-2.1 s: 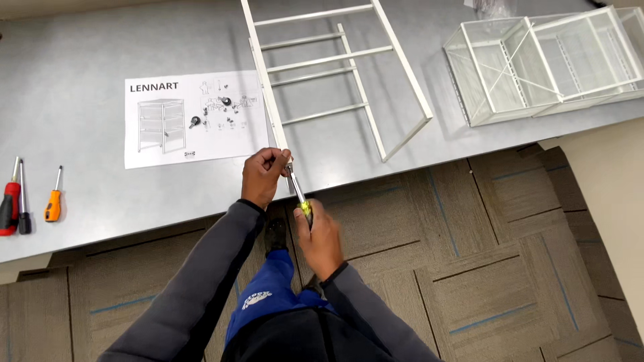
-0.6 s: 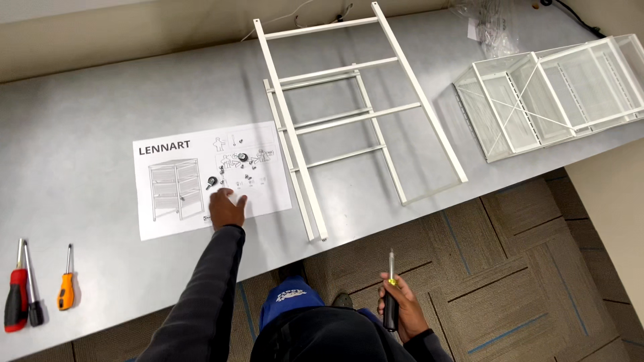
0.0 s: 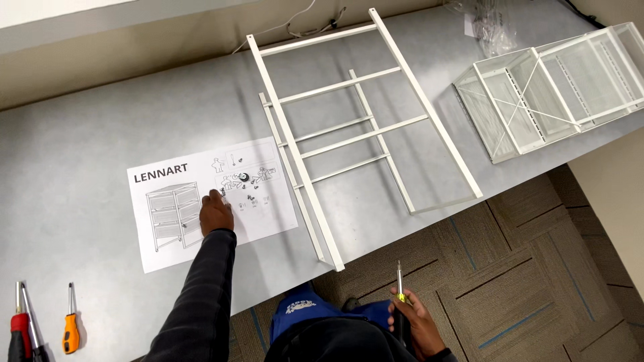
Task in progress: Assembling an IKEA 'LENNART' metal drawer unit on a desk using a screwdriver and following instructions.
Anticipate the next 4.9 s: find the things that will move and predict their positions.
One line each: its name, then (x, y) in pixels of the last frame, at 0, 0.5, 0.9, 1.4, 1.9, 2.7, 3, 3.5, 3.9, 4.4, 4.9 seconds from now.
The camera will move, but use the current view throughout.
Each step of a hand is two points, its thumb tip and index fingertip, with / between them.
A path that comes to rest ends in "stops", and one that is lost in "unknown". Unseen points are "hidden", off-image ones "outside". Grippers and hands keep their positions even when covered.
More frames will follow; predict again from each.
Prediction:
yellow and black screwdriver: (401, 300) (404, 316) (437, 305) (481, 281) (502, 266) (478, 255) (475, 248) (473, 238) (464, 229) (467, 223) (469, 221)
small metal screw: hidden hidden hidden (445, 245) (453, 228) (447, 216) (451, 213) (453, 200) (451, 193) (446, 184) (443, 182)
left hand: (224, 202)/(219, 200) (227, 207)/(218, 197) (256, 252)/(254, 255) (444, 244)/(447, 245) (452, 220)/(452, 220) (447, 210)/(447, 210) (453, 207)/(449, 205) (460, 197)/(445, 190) (455, 191)/(447, 184) (449, 185)/(444, 178) (444, 184)/(442, 177)
right hand: (395, 298)/(391, 289) (396, 319)/(392, 309) (436, 307)/(423, 301) (487, 292)/(469, 266) (506, 275)/(488, 249) (487, 254)/(475, 255) (476, 254)/(469, 255) (471, 247)/(465, 242) (462, 245)/(466, 239) (463, 243)/(468, 229) (482, 235)/(465, 231)

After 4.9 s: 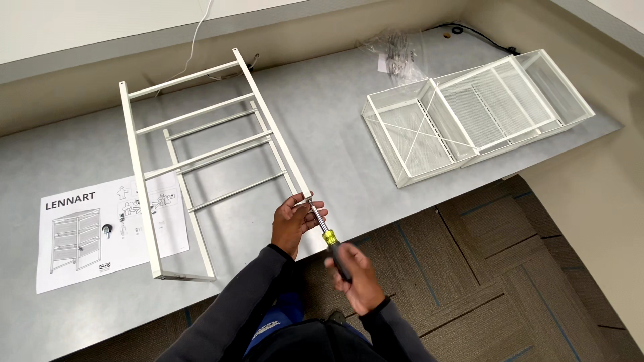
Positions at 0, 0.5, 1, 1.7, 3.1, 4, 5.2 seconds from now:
left hand: (307, 203)/(311, 197) (306, 207)/(309, 200) (307, 209)/(306, 200) (307, 210)/(305, 202) (304, 193)/(318, 197) stops
right hand: (337, 251)/(331, 249) (333, 254)/(327, 254) (340, 252)/(333, 254) (346, 251)/(326, 257) (332, 252)/(324, 250) (330, 249)/(332, 237) (327, 246)/(319, 242)

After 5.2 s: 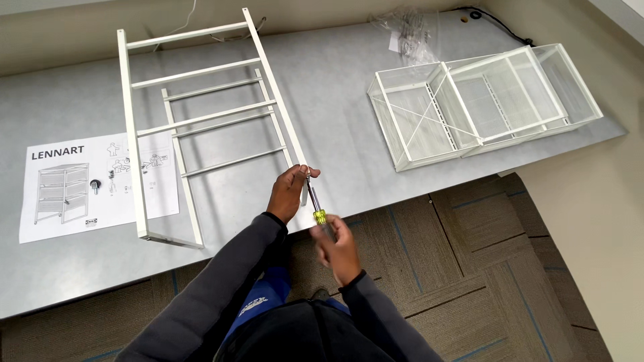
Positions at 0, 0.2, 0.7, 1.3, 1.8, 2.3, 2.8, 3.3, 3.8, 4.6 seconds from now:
yellow and black screwdriver: (320, 217) (324, 218) (326, 214) (325, 225) (318, 253) (177, 208) (157, 199) (256, 165) (343, 167) (183, 189)
white metal drawer unit frame: (210, 128) (210, 128) (210, 128) (217, 137) (223, 139) (223, 139) (223, 134) (201, 134) (236, 124) (255, 127)
small metal screw: (308, 175) (309, 178) (309, 173) (311, 182) (314, 197) hidden hidden hidden hidden hidden
left hand: (304, 165)/(318, 173) (305, 166)/(318, 174) (305, 165)/(319, 171) (308, 174)/(321, 178) (235, 252)/(245, 252) (181, 263)/(209, 262) (189, 242)/(208, 249) (174, 222)/(177, 247) (183, 201)/(201, 221) (236, 224)/(226, 219)
right hand: (322, 224)/(314, 220) (327, 221)/(322, 217) (332, 217)/(314, 216) (331, 224)/(314, 229) (304, 263)/(313, 267) (146, 225)/(172, 225) (131, 211)/(150, 207) (230, 182)/(242, 175) (322, 167)/(331, 168) (165, 198)/(179, 204)

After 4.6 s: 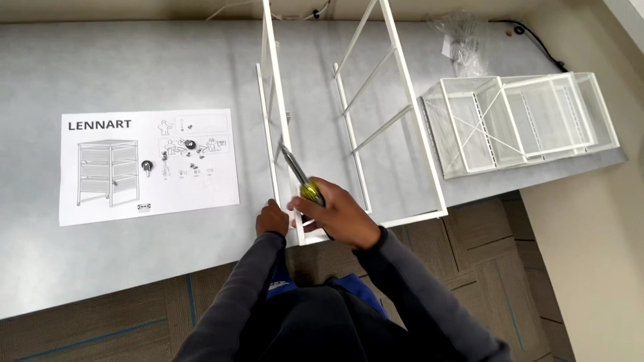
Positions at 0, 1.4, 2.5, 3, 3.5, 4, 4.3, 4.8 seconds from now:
yellow and black screwdriver: (309, 190) (463, 171) (324, 316) (315, 314) (312, 291) (323, 300) (316, 291) (310, 279)
small metal screw: hidden hidden hidden hidden (295, 248) (303, 256) (300, 245) (300, 237)
left hand: (283, 214)/(270, 206) (295, 186)/(303, 188) (204, 171)/(204, 166) (218, 180)/(215, 173) (292, 240)/(297, 242) (297, 250)/(302, 247) (296, 242)/(301, 237) (301, 231)/(288, 231)
right hand: (294, 199)/(300, 205) (439, 167)/(448, 175) (311, 315)/(316, 317) (303, 318)/(308, 305) (302, 301)/(307, 271) (317, 308)/(317, 277) (312, 300)/(320, 298) (308, 289)/(306, 284)

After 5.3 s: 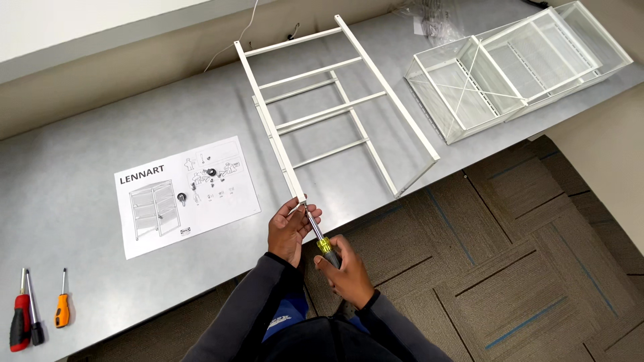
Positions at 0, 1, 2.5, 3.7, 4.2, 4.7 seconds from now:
yellow and black screwdriver: (324, 245) (333, 237) (341, 242) stops
small metal screw: (305, 205) (309, 198) (321, 200) stops
left hand: (303, 207)/(302, 201) (314, 183)/(311, 182) (324, 185)/(317, 183) stops
right hand: (316, 257)/(324, 254) (335, 258)/(345, 246) (355, 251)/(336, 258) (346, 257)/(358, 243) (354, 248)/(345, 243) (356, 246)/(339, 248)

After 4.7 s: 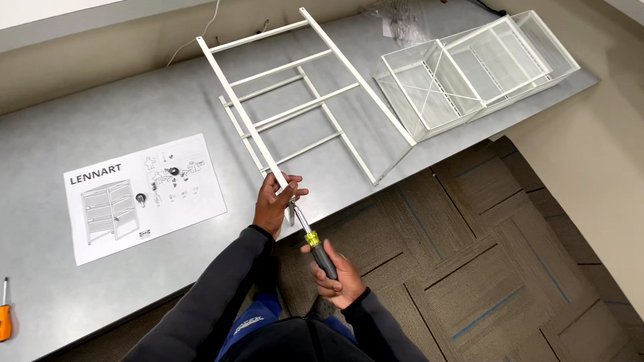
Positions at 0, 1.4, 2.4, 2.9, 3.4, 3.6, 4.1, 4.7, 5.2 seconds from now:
yellow and black screwdriver: (312, 238) (310, 237) (312, 233) (307, 231) (305, 228) (305, 223) (299, 222) (332, 260) (332, 268)
white metal drawer unit frame: (299, 112) (295, 111) (298, 109) (295, 108) (295, 105) (296, 102) (300, 104) (302, 98) (302, 98)
small metal screw: (292, 200) (292, 199) (291, 197) (288, 196) (287, 192) (284, 187) (282, 183) (290, 177) (290, 177)
left hand: (293, 183)/(286, 181) (295, 180)/(289, 178) (291, 177)/(287, 174) (290, 176)/(285, 173) (290, 172)/(284, 169) (288, 170)/(282, 167) (286, 164)/(284, 162) (195, 196)/(189, 193) (183, 186)/(184, 185)
right hand: (323, 245)/(307, 247) (318, 240)/(304, 243) (312, 243)/(313, 226) (303, 244)/(312, 220) (301, 235)/(311, 212) (312, 221)/(303, 216) (303, 216)/(285, 210) (326, 255)/(322, 251) (331, 265)/(327, 264)

